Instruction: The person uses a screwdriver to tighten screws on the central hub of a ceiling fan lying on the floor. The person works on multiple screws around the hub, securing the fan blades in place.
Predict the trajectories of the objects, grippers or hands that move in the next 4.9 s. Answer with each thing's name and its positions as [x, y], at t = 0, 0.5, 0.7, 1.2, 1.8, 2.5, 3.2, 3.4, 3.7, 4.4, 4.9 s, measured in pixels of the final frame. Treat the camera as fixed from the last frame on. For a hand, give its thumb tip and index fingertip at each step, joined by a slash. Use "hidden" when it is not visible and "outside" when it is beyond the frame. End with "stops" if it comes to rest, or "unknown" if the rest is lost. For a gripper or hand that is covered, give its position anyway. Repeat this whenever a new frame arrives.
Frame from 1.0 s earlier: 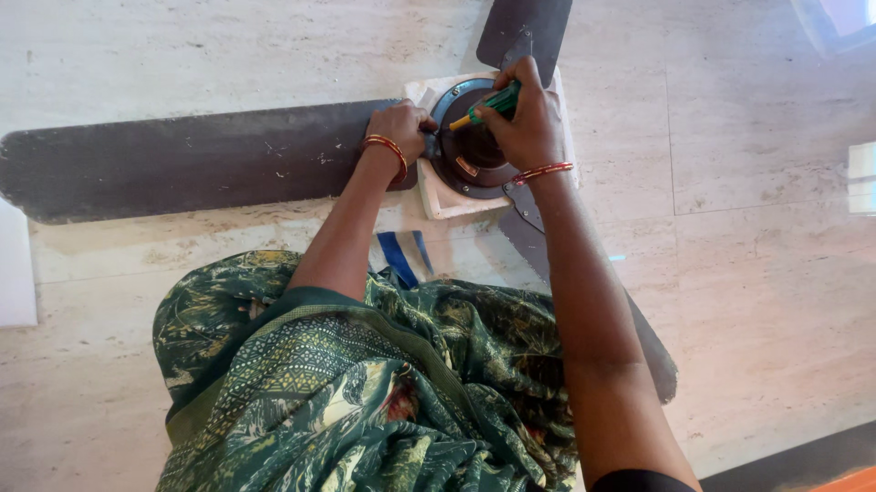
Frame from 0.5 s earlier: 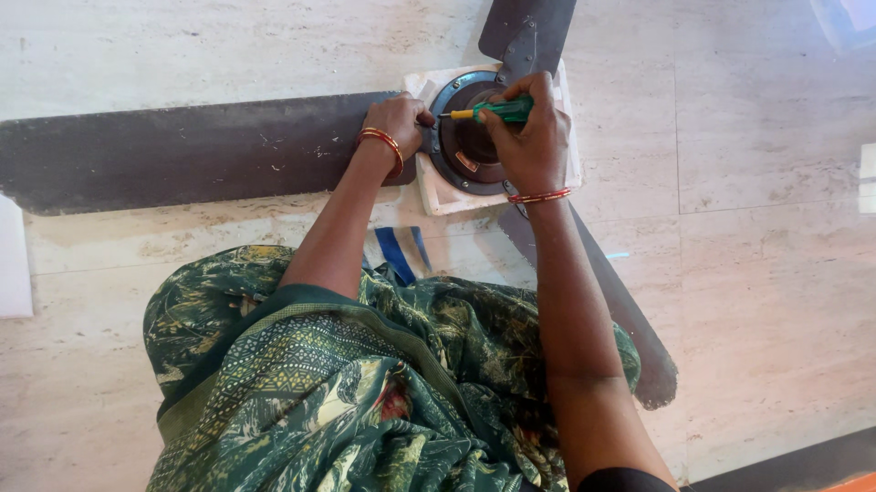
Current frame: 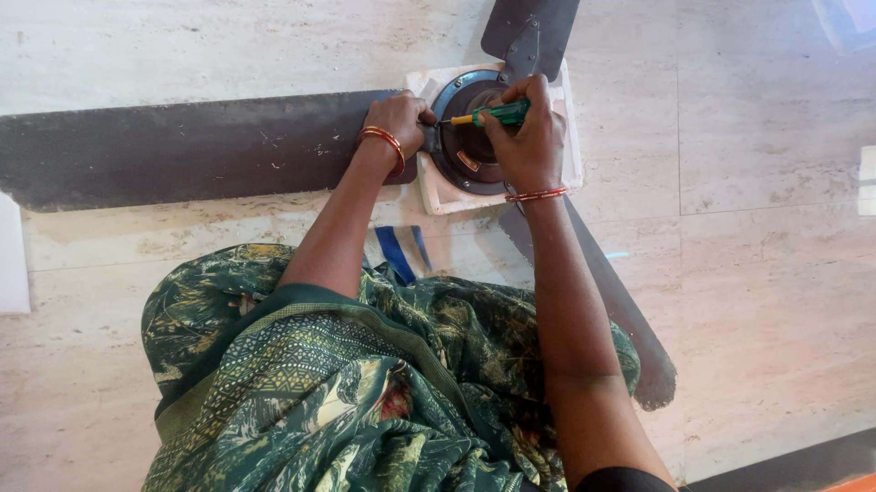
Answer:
green and yellow screwdriver: [490, 116] [489, 117] [489, 118] [462, 105] [454, 85] [444, 96] [433, 107] hidden hidden hidden hidden
left hand: [410, 130]/[430, 124] [413, 130]/[430, 125] [413, 129]/[430, 125] [421, 132]/[431, 124] [444, 114]/[435, 108] [452, 114]/[437, 110] [443, 118]/[428, 113] [446, 117]/[437, 109] [432, 125]/[434, 120] [447, 129]/[447, 109] [455, 102]/[459, 98]
right hand: [480, 115]/[511, 96] [480, 117]/[508, 98] [479, 117]/[509, 97] [447, 111]/[467, 82] [442, 88]/[469, 61] [398, 62]/[432, 93] [406, 52]/[425, 85] [420, 55]/[440, 95] [439, 39]/[433, 84] [472, 36]/[451, 80] [469, 36]/[446, 78]

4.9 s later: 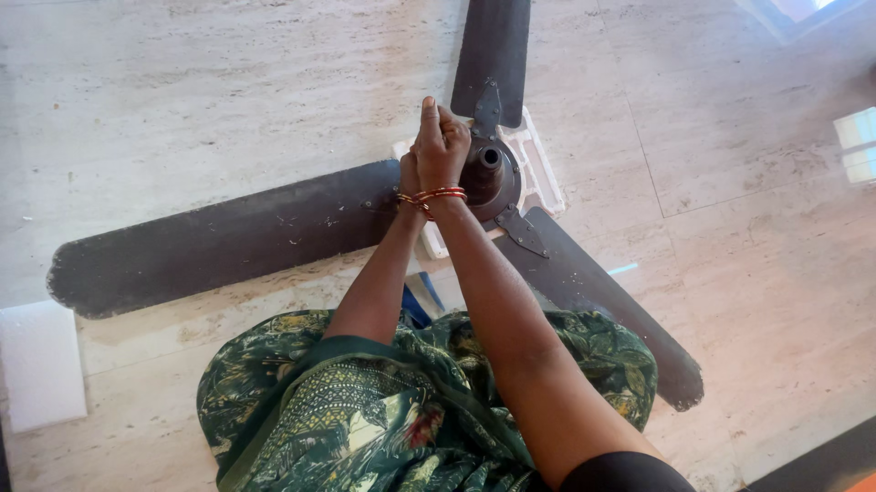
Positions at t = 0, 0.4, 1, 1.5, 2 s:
green and yellow screwdriver: hidden hidden [459, 387] [705, 462] [832, 395]
left hand: [437, 151]/[440, 147] [432, 147]/[438, 143] [468, 299]/[461, 297] [285, 392]/[271, 361] [229, 319]/[224, 310]
right hand: [431, 99]/[420, 135] [427, 110]/[424, 142] [439, 376]/[439, 374] [691, 472]/[719, 488] [795, 480]/[816, 475]

